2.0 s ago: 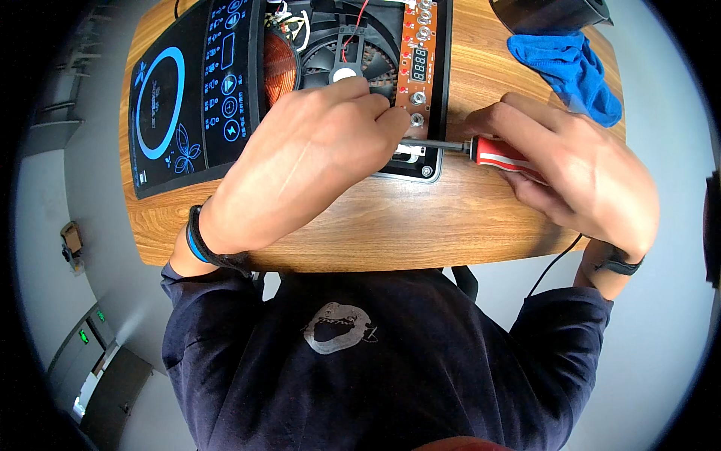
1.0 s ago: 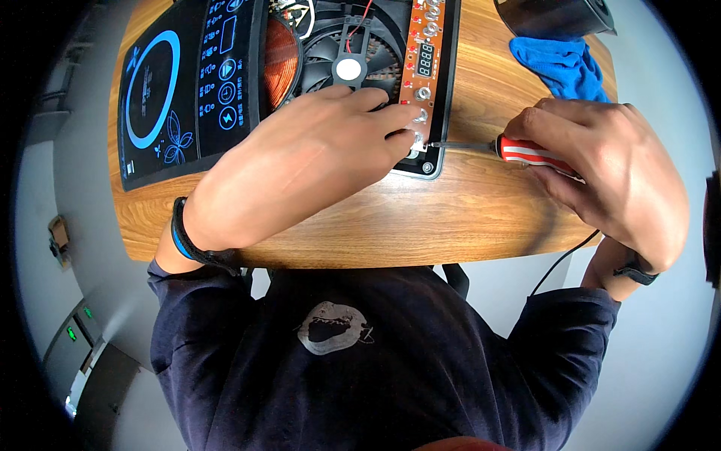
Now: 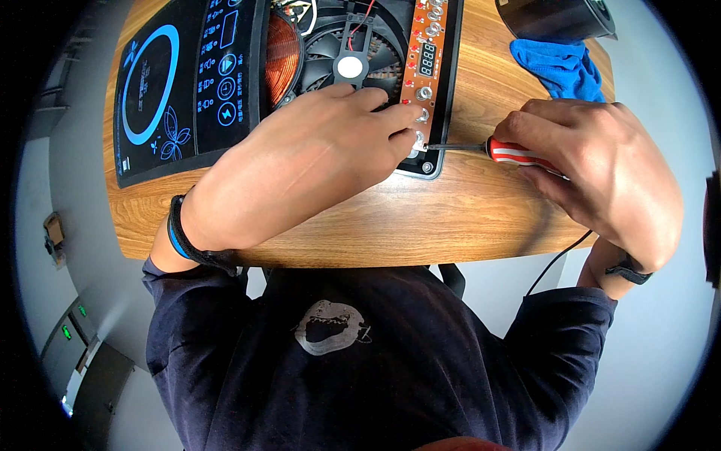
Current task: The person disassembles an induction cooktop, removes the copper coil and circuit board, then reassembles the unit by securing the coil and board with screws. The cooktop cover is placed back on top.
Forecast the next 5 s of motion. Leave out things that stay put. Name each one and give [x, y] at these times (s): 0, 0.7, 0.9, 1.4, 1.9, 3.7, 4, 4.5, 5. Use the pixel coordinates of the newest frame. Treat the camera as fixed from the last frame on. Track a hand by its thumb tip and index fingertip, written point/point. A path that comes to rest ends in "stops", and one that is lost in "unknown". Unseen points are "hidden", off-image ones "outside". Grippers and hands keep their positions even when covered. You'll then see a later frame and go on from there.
red and white screwdriver: [502, 150] [487, 137] [485, 136] [475, 151] [483, 148] [510, 132] [546, 91] [501, 86] [464, 74]
right hand: [544, 164]/[515, 133] [522, 183]/[522, 108] [522, 185]/[513, 108] [518, 221]/[532, 125] [509, 216]/[542, 138] [542, 173]/[579, 107] [574, 110]/[599, 96] [490, 124]/[493, 105] [540, 122]/[539, 114]

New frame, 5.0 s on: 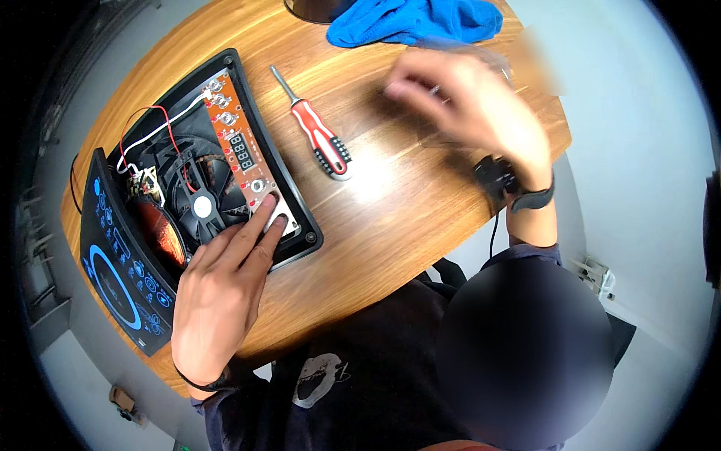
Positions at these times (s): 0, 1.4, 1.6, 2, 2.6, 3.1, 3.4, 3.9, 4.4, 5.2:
left hand: [257, 266]/[278, 219] [261, 265]/[277, 219] [261, 264]/[278, 219] [262, 265]/[276, 221] [261, 264]/[276, 220] [257, 265]/[276, 221] [260, 263]/[276, 220] [262, 262]/[276, 218] [264, 263]/[275, 219] [248, 242]/[241, 212]
right hand: [397, 95]/[396, 84] [485, 95]/[483, 83] [480, 91]/[475, 78] [470, 90]/[463, 84] [462, 95]/[460, 85] [461, 98]/[464, 89] [464, 107]/[461, 94] [483, 125]/[482, 114] [478, 125]/[477, 114] [306, 200]/[295, 184]

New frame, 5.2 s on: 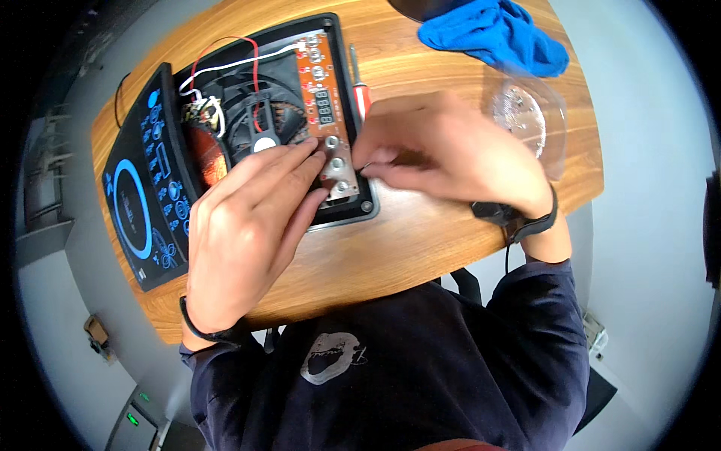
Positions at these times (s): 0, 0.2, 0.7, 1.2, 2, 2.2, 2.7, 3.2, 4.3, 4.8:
red and white screwdriver: [362, 99] [362, 99] hidden hidden [375, 104] [380, 104] [409, 62] [384, 102] [380, 111] [394, 98]
small metal screw: [358, 170] [301, 172] [299, 158] [306, 167] [282, 141] [278, 139] [272, 138] [267, 133] [273, 140] [278, 121]
left hand: [310, 193]/[315, 161] [287, 179]/[283, 153] [287, 173]/[279, 154] [282, 187]/[289, 166] [273, 157]/[266, 149] [269, 156]/[262, 148] [264, 155]/[258, 145] [259, 152]/[254, 139] [264, 156]/[259, 143] [274, 165]/[263, 137]
right hand: [381, 168]/[373, 151] [318, 175]/[308, 158] [313, 163]/[306, 139] [314, 171]/[310, 136] [384, 107]/[377, 82] [386, 110]/[373, 82] [416, 80]/[405, 51] [380, 121]/[362, 90] [372, 130]/[366, 103] [391, 116]/[372, 86]

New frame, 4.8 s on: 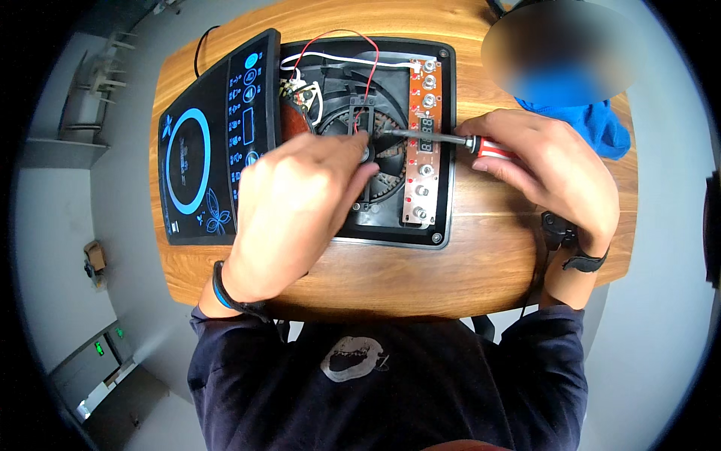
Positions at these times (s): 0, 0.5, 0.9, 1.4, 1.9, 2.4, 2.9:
red and white screwdriver: [488, 148] [536, 88] [516, 72] [508, 68] [501, 65] [492, 52] [458, 21]
small metal screw: [380, 132] [461, 61] [445, 63] [440, 64] [438, 63] [436, 62] [427, 58]
left hand: [367, 173]/[363, 143] [380, 222]/[424, 184] [382, 221]/[422, 187] [386, 222]/[422, 186] [387, 222]/[423, 187] [388, 219]/[422, 185] [393, 217]/[426, 184]
right hand: [484, 164]/[474, 131] [545, 101]/[539, 73] [532, 77]/[517, 50] [522, 73]/[511, 52] [510, 61]/[514, 55] [513, 53]/[494, 30] [465, 16]/outside

